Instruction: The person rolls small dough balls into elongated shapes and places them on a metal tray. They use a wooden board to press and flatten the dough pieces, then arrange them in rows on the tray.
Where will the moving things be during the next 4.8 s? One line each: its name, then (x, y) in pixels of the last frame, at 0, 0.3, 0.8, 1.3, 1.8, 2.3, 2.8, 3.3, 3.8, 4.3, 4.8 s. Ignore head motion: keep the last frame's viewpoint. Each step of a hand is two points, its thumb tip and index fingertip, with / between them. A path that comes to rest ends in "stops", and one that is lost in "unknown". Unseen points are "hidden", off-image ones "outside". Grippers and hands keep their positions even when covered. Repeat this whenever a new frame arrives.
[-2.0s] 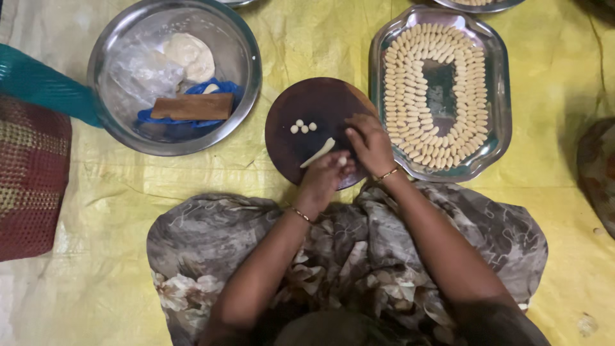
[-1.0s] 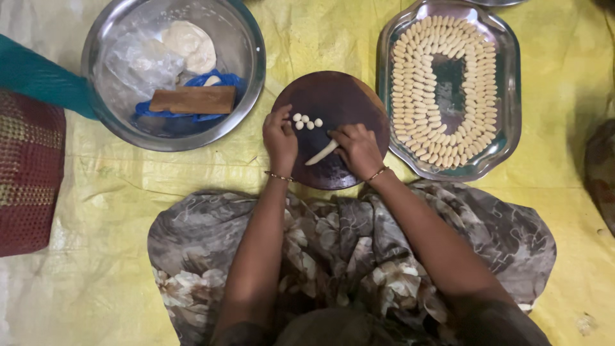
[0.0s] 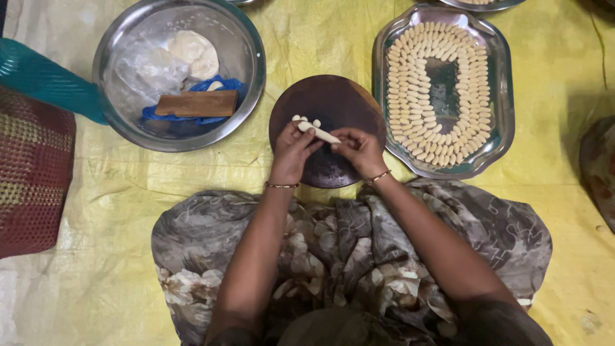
rolled dough strip: (321, 134) (335, 146) (339, 148) (343, 157) (330, 144) (325, 148) (317, 154) stops
small dough ball: hidden hidden hidden hidden (360, 138) (323, 157) hidden hidden hidden hidden (338, 159)
left hand: (312, 130)/(309, 125) (328, 153)/(333, 150) (332, 151)/(334, 155) (337, 159)/(339, 160) (329, 152)/(329, 131) (312, 127)/(337, 118) (331, 139)/(365, 129) (333, 149)/(378, 141) (323, 191)/(324, 140) (316, 160)/(358, 149) (338, 158)/(349, 147)
right hand: (334, 147)/(333, 134) (340, 150)/(333, 141) (338, 152)/(334, 142) (349, 162)/(346, 158) (368, 141)/(360, 135) (332, 158)/(327, 154) (359, 135)/(377, 112) (302, 210)/(295, 157) (308, 202)/(296, 157) (291, 226)/(279, 182) (358, 119)/(356, 104)

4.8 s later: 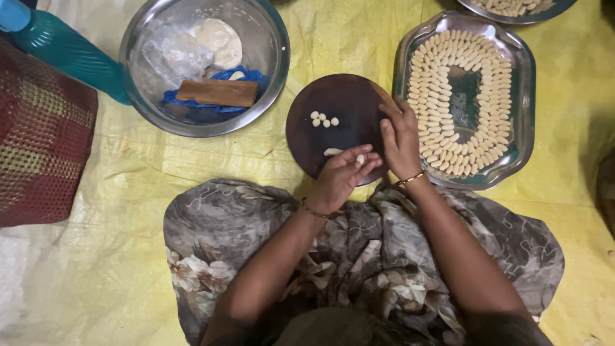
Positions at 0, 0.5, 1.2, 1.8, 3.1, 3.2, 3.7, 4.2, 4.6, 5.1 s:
rolled dough strip: (333, 152) (333, 152) (333, 152) (333, 152) (355, 157) (357, 158) (339, 147) (339, 145) (349, 153) (350, 155)
small dough ball: (359, 160) (343, 150) (304, 124) stops
left hand: (359, 159)/(370, 149) (340, 142)/(347, 154) (309, 128)/(306, 116) (302, 132)/(307, 112) (347, 156)/(348, 160) (348, 158)/(347, 161) (341, 147)/(343, 149) (336, 141)/(340, 137) (345, 149)/(352, 146) (346, 153)/(346, 155)
right hand: (382, 122)/(382, 107) (357, 152)/(355, 140) (358, 152)/(358, 143) (354, 155)/(353, 148) (353, 161)/(351, 151) (354, 163)/(352, 154) (377, 165)/(372, 158) (361, 150)/(368, 145) (349, 158)/(347, 144) (352, 158)/(349, 149)

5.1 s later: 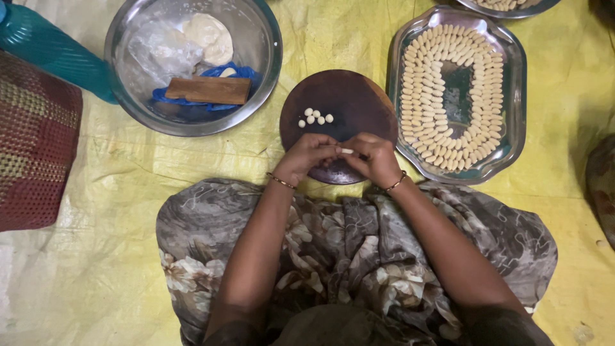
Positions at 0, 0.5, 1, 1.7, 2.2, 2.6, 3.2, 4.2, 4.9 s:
rolled dough strip: (345, 151) (324, 136) (332, 131) (334, 136) (345, 143) (351, 147) (362, 126) (349, 119) (349, 119)
left hand: (339, 150)/(340, 152) (325, 138)/(328, 139) (325, 133)/(328, 126) (329, 136)/(333, 128) (337, 143)/(340, 140) (336, 146)/(338, 148) (321, 135)/(323, 125) (327, 132)/(337, 135) (336, 142)/(340, 145)
right hand: (345, 155)/(343, 146) (361, 142)/(361, 135) (350, 151)/(340, 143) (340, 150)/(346, 121) (342, 147)/(340, 136) (350, 151)/(350, 144) (369, 131)/(361, 118) (350, 135)/(349, 121) (344, 148)/(344, 138)

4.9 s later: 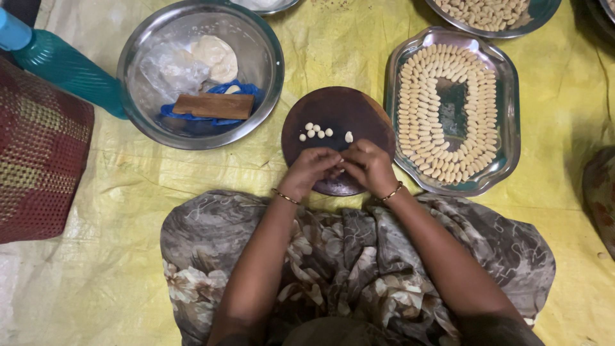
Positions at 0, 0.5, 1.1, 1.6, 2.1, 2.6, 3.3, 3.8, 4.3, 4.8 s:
left hand: (336, 157)/(340, 160) (333, 158)/(337, 162) (336, 163)/(337, 165) (324, 147)/(324, 143) (317, 136)/(323, 150) (325, 159)/(324, 145) (333, 155)/(338, 156) (319, 145)/(323, 137) (320, 143)/(318, 148) (319, 151)/(319, 143)
right hand: (344, 163)/(343, 154) (344, 166)/(342, 153) (345, 167)/(345, 161) (350, 158)/(349, 154) (348, 156)/(350, 155) (338, 174)/(342, 162) (338, 164)/(337, 153) (366, 141)/(368, 135) (355, 166)/(362, 154) (357, 151)/(354, 146)

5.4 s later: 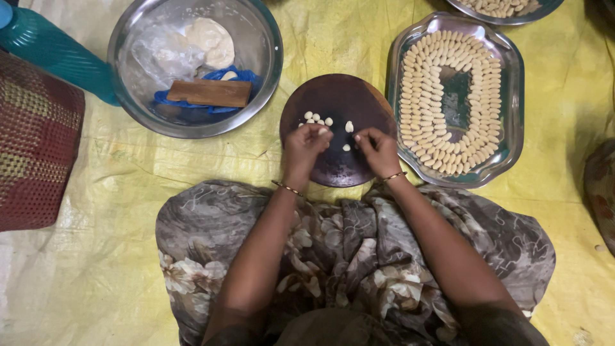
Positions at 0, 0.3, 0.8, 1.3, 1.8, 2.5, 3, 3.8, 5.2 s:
rolled dough strip: (349, 127) (349, 127) (349, 127) (349, 127) (354, 123) (345, 141) (339, 154) (344, 151) (328, 158)
left hand: (329, 132)/(328, 131) (319, 126)/(319, 131) (312, 142)/(309, 131) (316, 135)/(315, 125) (358, 135)/(358, 128) (341, 136)/(346, 141) (329, 151)/(331, 155) (331, 150)/(332, 153) (296, 132)/(297, 123)
right hand: (357, 136)/(356, 138) (345, 149)/(349, 140) (346, 156)/(347, 148) (368, 129)/(365, 127) (376, 126)/(376, 122) (351, 143)/(350, 126) (337, 157)/(335, 150) (343, 155)/(341, 148) (359, 140)/(354, 135)

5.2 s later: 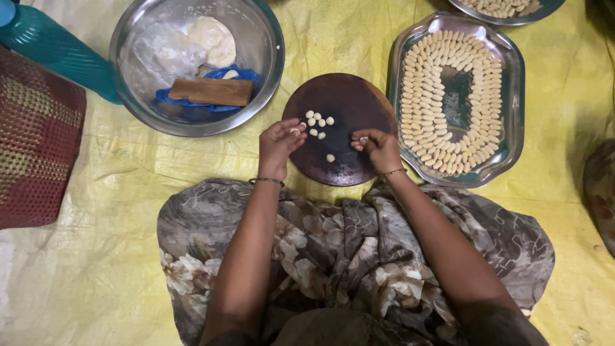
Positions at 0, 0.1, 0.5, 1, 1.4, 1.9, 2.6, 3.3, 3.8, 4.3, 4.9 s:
rolled dough strip: (330, 158) (330, 158) (330, 158) (330, 158) (330, 158) (330, 158) (330, 158) (331, 152) (337, 125) stops
small dough piece: (294, 130) (291, 133) (310, 142) (324, 150) (324, 150) (324, 150) (323, 150) hidden hidden (301, 130) (301, 130)
left hand: (298, 131)/(299, 122) (300, 129)/(299, 127) (312, 140)/(311, 134) (308, 139)/(304, 130) (302, 128)/(304, 118) (303, 131)/(300, 121) (327, 154)/(323, 144) (307, 132)/(304, 126) (302, 121)/(299, 109) (293, 113)/(291, 106) (225, 71)/(224, 70)
right hand: (361, 139)/(356, 135) (358, 139)/(355, 135) (355, 144)/(357, 139) (354, 142)/(362, 139) (361, 132)/(357, 133) (357, 137)/(354, 134) (359, 139)/(352, 136) (328, 156)/(334, 149) (334, 128)/(338, 122) (342, 139)/(348, 140) (346, 127)/(352, 122)

